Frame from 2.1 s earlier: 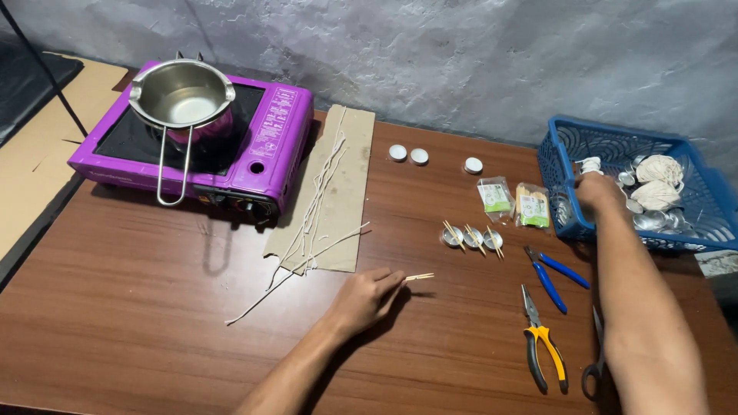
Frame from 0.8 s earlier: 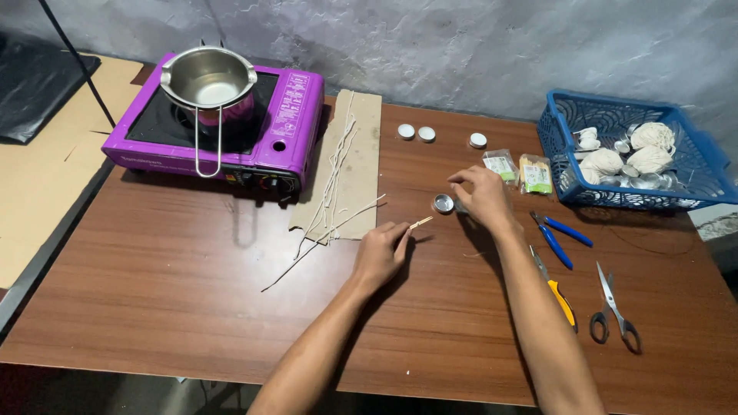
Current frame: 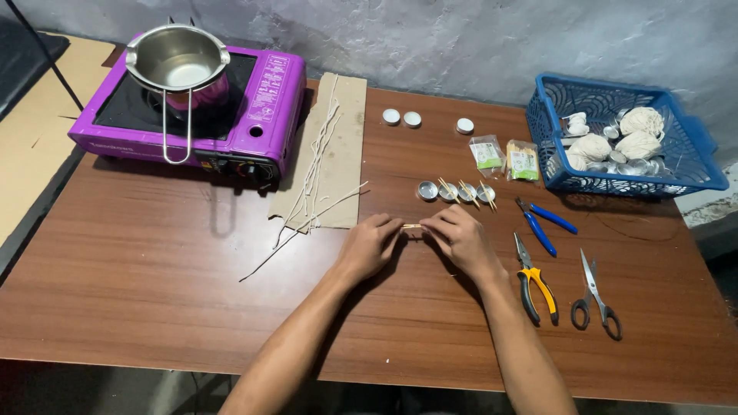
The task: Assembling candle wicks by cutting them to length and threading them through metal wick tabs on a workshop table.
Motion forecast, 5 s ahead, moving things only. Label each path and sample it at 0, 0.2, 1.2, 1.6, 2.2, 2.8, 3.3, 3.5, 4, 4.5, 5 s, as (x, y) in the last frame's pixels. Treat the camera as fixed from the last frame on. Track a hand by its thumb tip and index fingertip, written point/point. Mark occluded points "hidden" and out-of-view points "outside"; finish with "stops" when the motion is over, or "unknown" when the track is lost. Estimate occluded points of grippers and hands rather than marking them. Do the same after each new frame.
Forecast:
pair of toothpicks holding a wick: (412, 226) (414, 220) (429, 188) stops
yellow and black pliers: (530, 274) (530, 274) (530, 274) (530, 274) (530, 274) (520, 245) hidden hidden hidden (546, 263) (546, 263)
left hand: (399, 231)/(404, 226) (402, 227)/(402, 207) (396, 222)/(400, 219) (396, 221)/(399, 220) (395, 222)/(398, 219) stops
right hand: (423, 228)/(422, 227) (428, 222)/(426, 222) (437, 199)/(441, 197) (448, 195)/(451, 194) (472, 256)/(472, 232) (512, 259)/(507, 262) (536, 247)/(536, 248) (538, 245)/(535, 244) (519, 256)/(534, 232) (533, 279)/(564, 261) (525, 273)/(556, 256)

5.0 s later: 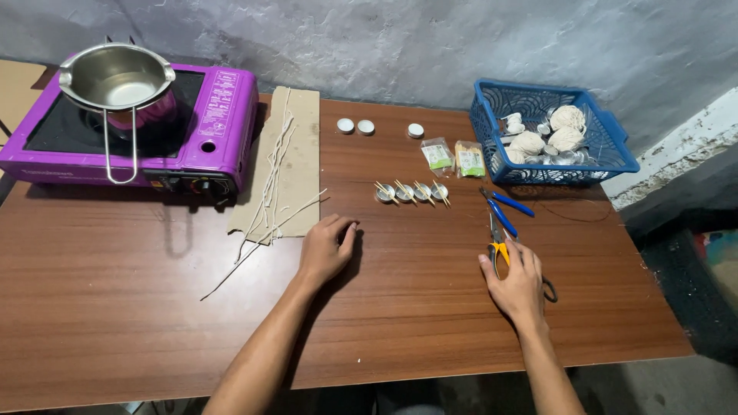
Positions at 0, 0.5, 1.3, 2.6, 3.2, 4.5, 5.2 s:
black-handled scissors: (540, 282) (540, 282) (540, 282) (523, 274) (557, 291) (392, 262) (393, 259)
long white wick string: (262, 240) (262, 240) (262, 240) (281, 245) (304, 246) (312, 248) (316, 251)
left hand: (353, 226)/(357, 225) (353, 225)/(357, 223) (353, 226)/(356, 225) (334, 215)/(330, 216) (365, 231)/(362, 232) (377, 239)/(379, 238) (378, 250)/(381, 244)
right hand: (480, 259)/(506, 241) (502, 225)/(496, 212) (495, 229)/(496, 217) (539, 284)/(553, 278) (572, 314)/(587, 316) (385, 278)/(400, 296) (388, 276)/(408, 295)

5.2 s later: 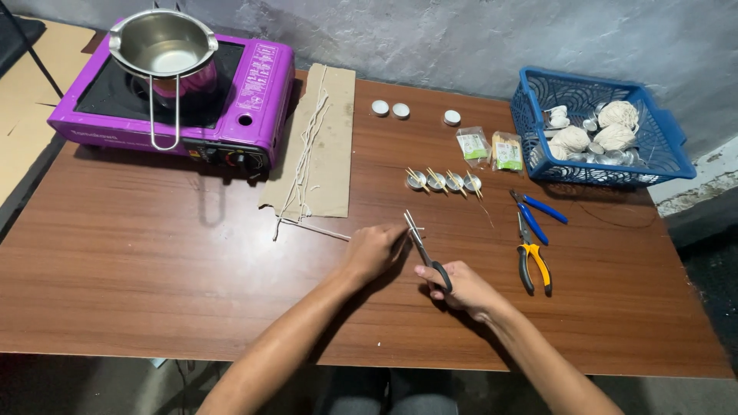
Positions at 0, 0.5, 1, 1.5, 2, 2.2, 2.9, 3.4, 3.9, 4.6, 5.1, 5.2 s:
black-handled scissors: (423, 252) (437, 243) (592, 274) (581, 285) (581, 282) (580, 281) stops
long white wick string: (344, 237) (332, 231) (277, 209) stops
short white wick piece: hidden hidden hidden hidden hidden hidden (398, 236) (409, 232) (416, 213) stops
left hand: (406, 241)/(409, 235) (395, 219)/(393, 218) (334, 193)/(336, 188) (346, 207)/(343, 207) (368, 221)/(369, 223) (386, 217)/(386, 204) (384, 234)/(373, 232) (399, 254)/(400, 242) (402, 252)/(394, 242) (403, 254)/(408, 238) stops
right hand: (414, 268)/(432, 290) (430, 250)/(434, 275) (572, 292)/(593, 305) (571, 298)/(599, 313) (579, 302)/(602, 307) (578, 302)/(600, 309) (578, 303)/(602, 309) (576, 304)/(598, 304) (554, 293)/(569, 289) (508, 183)/(499, 175) (505, 181)/(506, 162) (506, 179)/(509, 162)

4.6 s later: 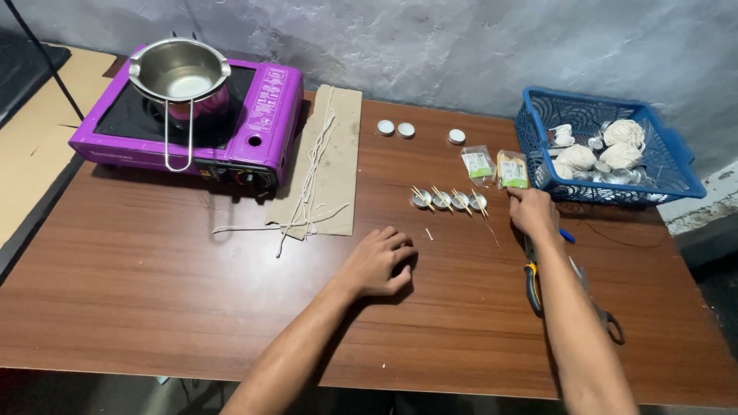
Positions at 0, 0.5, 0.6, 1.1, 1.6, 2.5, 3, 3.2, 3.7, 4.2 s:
right hand: (514, 199)/(506, 192) (512, 198)/(513, 179) (513, 196)/(516, 179) (510, 195)/(509, 188) (512, 196)/(512, 181) (510, 189)/(510, 188) (520, 183)/(517, 186) (522, 183)/(518, 187) (525, 181)/(520, 184) (526, 188)/(526, 186)

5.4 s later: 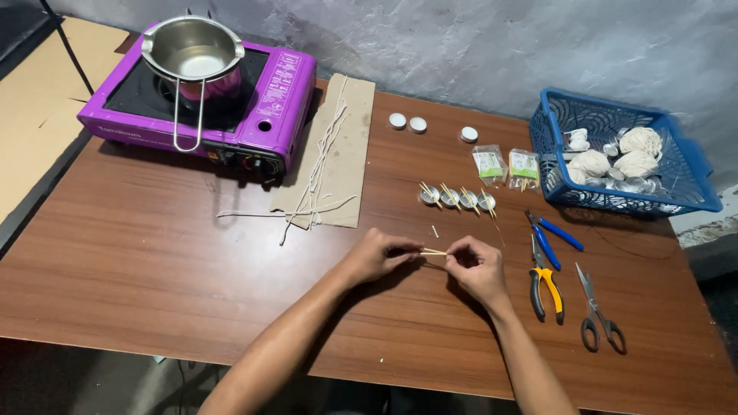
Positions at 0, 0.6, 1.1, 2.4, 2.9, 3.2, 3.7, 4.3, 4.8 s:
short white wick piece: (435, 231) (435, 231) (435, 231) (435, 231) (436, 229) (454, 234) (442, 240) (426, 248) (426, 249)
pair of wooden toothpicks: (432, 252) (430, 250) (431, 250) (428, 237) (420, 228) (428, 235) (427, 239) (430, 245) (428, 247)
left hand: (416, 257)/(425, 248) (415, 253)/(421, 248) (420, 257)/(424, 250) (413, 242)/(417, 239) (405, 234)/(408, 231) (410, 240)/(413, 238) (412, 243)/(413, 242) (414, 248)/(414, 248) (410, 248)/(413, 250)
right hand: (447, 259)/(447, 256) (442, 259)/(442, 251) (438, 254)/(441, 245) (455, 240)/(455, 228) (438, 235)/(441, 233) (458, 230)/(453, 230) (445, 239)/(441, 237) (430, 249)/(427, 240) (431, 255)/(430, 236)

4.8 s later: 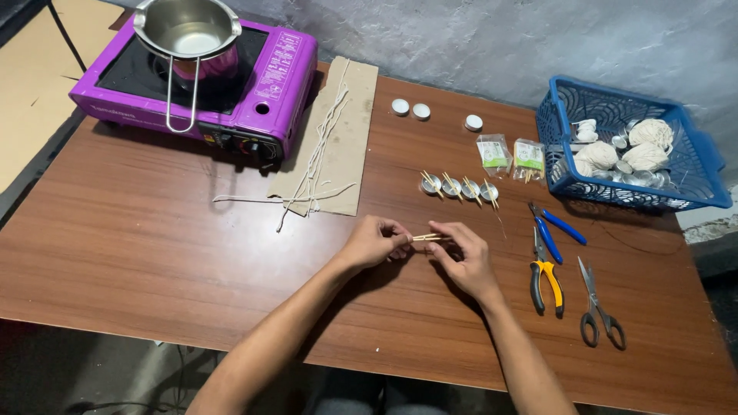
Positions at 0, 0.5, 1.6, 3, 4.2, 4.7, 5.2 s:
right hand: (430, 246)/(429, 226) (429, 246)/(423, 243) (429, 243)/(426, 239) (430, 244)/(426, 242) (503, 234)/(504, 235) (482, 237)/(475, 236) (464, 250)/(469, 248)

